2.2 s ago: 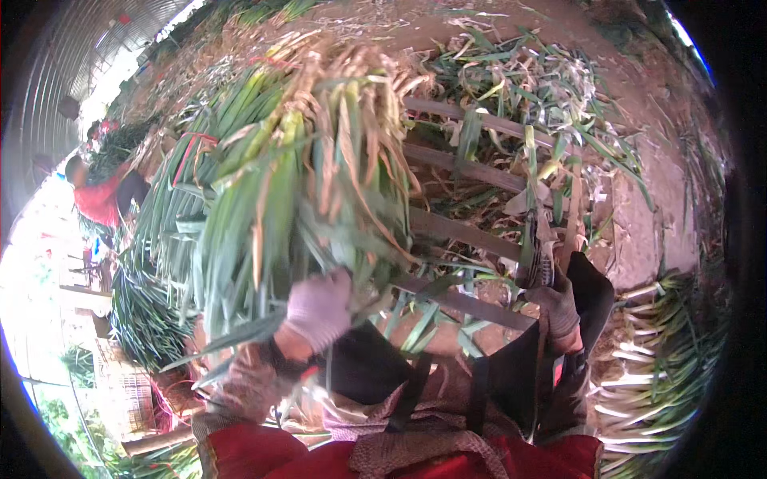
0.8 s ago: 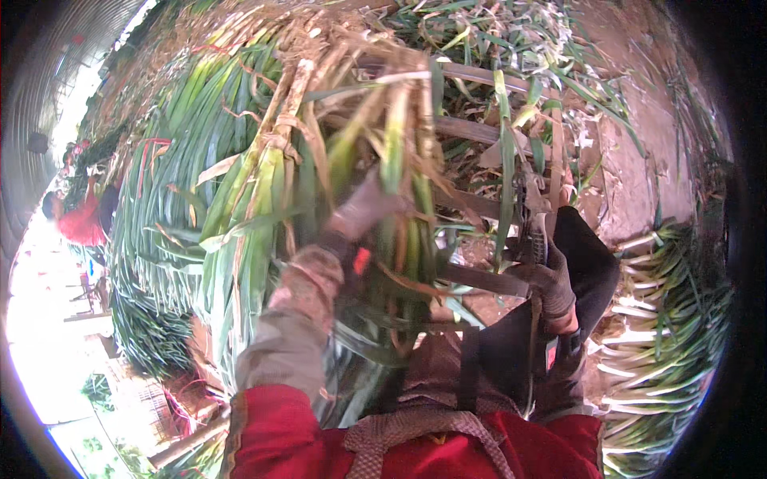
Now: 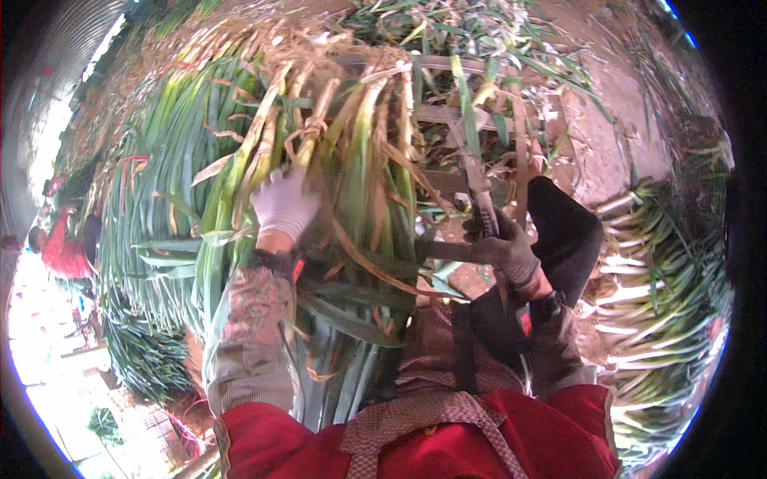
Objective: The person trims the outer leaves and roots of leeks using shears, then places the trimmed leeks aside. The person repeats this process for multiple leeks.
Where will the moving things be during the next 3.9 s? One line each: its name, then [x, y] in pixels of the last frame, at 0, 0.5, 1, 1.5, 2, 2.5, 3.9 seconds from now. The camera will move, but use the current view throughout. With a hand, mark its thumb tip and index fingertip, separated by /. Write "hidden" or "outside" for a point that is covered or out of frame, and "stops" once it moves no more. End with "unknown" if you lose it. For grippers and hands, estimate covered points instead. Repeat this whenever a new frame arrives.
metal shears: [478, 186] [458, 223] [455, 227] [454, 230] [452, 229] [464, 251] [431, 142]
leek with green leaves: hidden hidden [409, 151] [409, 151] [409, 151] [419, 167] [408, 158]
left hand: [311, 196]/[297, 168] [357, 220]/[357, 203] [384, 176]/[392, 157] [253, 79]/[219, 57] [396, 181]/[378, 176] [431, 193]/[416, 189] [413, 202]/[405, 183]
right hand: [480, 242]/[474, 213] [460, 267]/[463, 238] [459, 277]/[463, 248] [456, 275]/[462, 259] [452, 271]/[457, 251] [468, 290]/[475, 254] [431, 171]/[451, 157]

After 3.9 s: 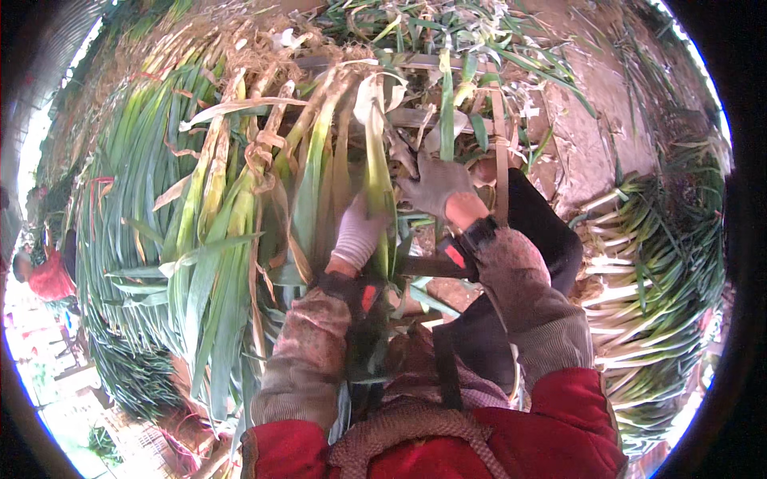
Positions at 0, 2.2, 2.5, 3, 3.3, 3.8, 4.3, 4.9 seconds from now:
metal shears: [401, 150] [500, 159] [458, 199] [430, 249] [444, 225] [442, 200] [437, 156] [441, 190]
leek with green leaves: [378, 168] [448, 189] [442, 195] [432, 178] stops
leek with green leaves: [342, 162] [342, 162] [342, 162] [391, 170] [397, 158] [400, 151] [402, 159] [399, 165]
left hand: [384, 214]/[375, 194] [445, 243]/[430, 196] [440, 246]/[431, 213] [392, 234]/[381, 208] [400, 216]/[376, 190] [404, 218]/[375, 188] [404, 215]/[382, 194] [400, 211]/[388, 192]
right hand: [402, 182]/[424, 165] [474, 202]/[473, 194] [457, 242]/[476, 224] [439, 292]/[453, 259] [443, 255]/[462, 229] [439, 238]/[459, 211] [435, 195]/[462, 181] [442, 221]/[464, 202]

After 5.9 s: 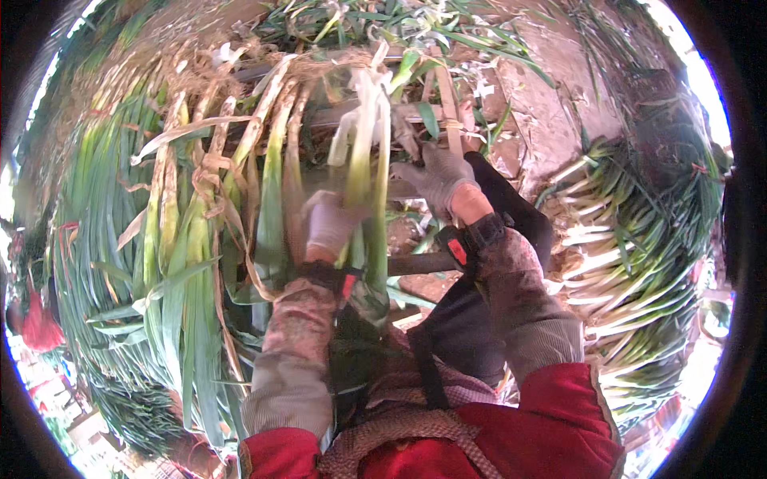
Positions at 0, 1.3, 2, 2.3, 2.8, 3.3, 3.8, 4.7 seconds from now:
metal shears: [405, 134] [431, 124] [463, 155] [459, 167] [387, 216] [401, 199] [381, 234] [418, 237]
leek with green leaves: [381, 168] [393, 148] [435, 160] [437, 160] [421, 178] stops
leek with green leaves: [360, 162] [383, 142] [433, 159] [433, 161] [416, 177] stops
leek with green leaves: [292, 168] [292, 168] [292, 168] [292, 168] [292, 168] [332, 167] [307, 189] [307, 189]
leek with green leaves: [274, 153] [274, 153] [274, 153] [274, 153] [275, 149] [309, 161] [278, 166] [278, 166]
left hand: [365, 213]/[356, 198] [393, 196]/[384, 173] [422, 219]/[402, 182] [416, 214]/[404, 189] [288, 170]/[255, 163] [327, 201]/[296, 181] [277, 199]/[250, 183] [312, 146]/[301, 145]
right hand: [396, 165]/[422, 163] [419, 162]/[444, 152] [447, 191]/[468, 188] [447, 192]/[467, 186] [396, 269]/[402, 233] [400, 258]/[409, 216] [399, 286]/[402, 243] [422, 285]/[430, 246]

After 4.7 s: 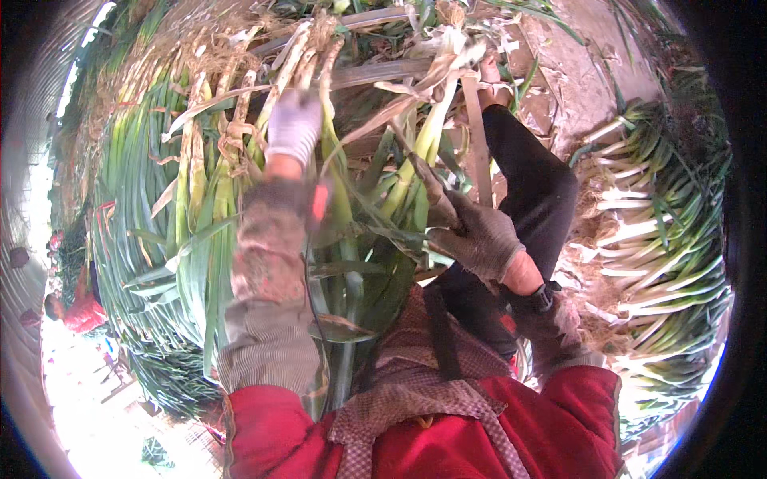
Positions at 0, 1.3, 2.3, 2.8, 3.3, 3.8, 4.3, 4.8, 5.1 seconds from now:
metal shears: [431, 186] [399, 170] [378, 93] [395, 175] [436, 139] [419, 81] [414, 136] [444, 206] [438, 273]
leek with green leaves: [332, 150] [363, 132] [361, 138] [345, 128] [385, 123] [382, 125] [370, 135] [385, 153] [378, 167]
left hand: [323, 105]/[314, 104] [378, 156]/[353, 142] [349, 165]/[346, 165] [368, 162]/[346, 159] [401, 153]/[397, 150] [396, 153]/[396, 151] [362, 155]/[380, 168] [383, 176]/[385, 174] [372, 210]/[377, 201]
right hand: [434, 235]/[446, 196] [412, 212]/[430, 183] [383, 123]/[412, 114] [406, 209]/[422, 178] [439, 182]/[459, 158] [421, 110]/[447, 109] [418, 167]/[447, 158] [460, 258]/[475, 224] [458, 329]/[465, 279]

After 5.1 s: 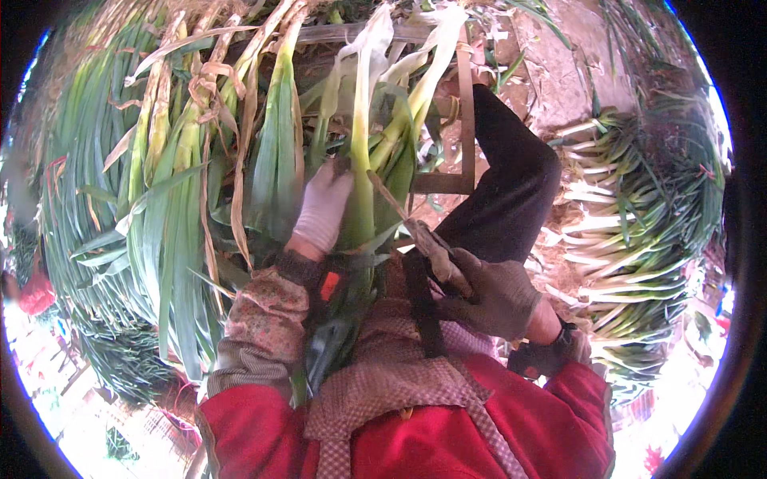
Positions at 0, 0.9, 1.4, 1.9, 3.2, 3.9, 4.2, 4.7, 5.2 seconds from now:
metal shears: [425, 239] [435, 154] [413, 66] [424, 72] [389, 122] [386, 94] [372, 56] [363, 51] [418, 83]
leek with green leaves: [361, 126] [373, 131] [371, 116] [416, 125] [375, 39] stops
leek with green leaves: [282, 78] [282, 78] [282, 78] [282, 78] [336, 80] [336, 74] [334, 69] [313, 74] [380, 87]
left hand: [352, 170]/[355, 162] [383, 183]/[363, 163] [379, 188]/[370, 165] [402, 207]/[406, 190] [352, 116]/[309, 102] [347, 115]/[312, 108] [346, 117]/[312, 109] [321, 103]/[308, 101] [385, 146]/[354, 126]
right hand: [446, 299]/[453, 247] [441, 202]/[458, 171] [407, 96]/[434, 91] [426, 105]/[453, 105] [395, 174]/[422, 151] [393, 135]/[420, 120] [374, 88]/[403, 80] [367, 82]/[392, 78] [414, 128]/[440, 117]

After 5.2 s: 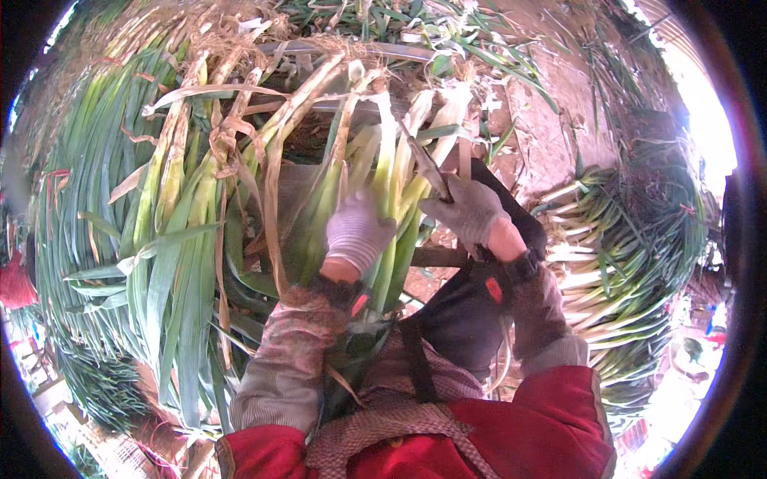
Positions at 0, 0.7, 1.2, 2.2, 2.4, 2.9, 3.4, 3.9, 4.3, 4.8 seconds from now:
metal shears: [427, 165] [402, 127] [394, 138] [378, 136] [376, 139] [454, 149] [399, 207] [387, 214] [389, 210] [384, 221]
leek with green leaves: [386, 162] [349, 160] [343, 162] [330, 163] [327, 163] [401, 165] [374, 158] stops
leek with green leaves: [337, 156] [337, 156] [337, 156] [337, 156] [337, 156] [337, 156] [321, 181] [308, 187] [303, 178] [305, 172]
left hand: [389, 221]/[361, 199] [349, 207]/[343, 203] [339, 206]/[339, 204] [329, 220]/[328, 211] [314, 213]/[322, 205] [411, 204]/[396, 196] [323, 202]/[313, 190] [337, 206]/[316, 197] [340, 195]/[315, 184] [339, 203]/[317, 172]
right hand: [421, 209]/[443, 198] [399, 159]/[418, 164] [389, 172]/[420, 174] [380, 167]/[408, 169] [374, 178]/[403, 180] [435, 189]/[437, 183] [403, 247]/[429, 226] [397, 257]/[433, 238] stops

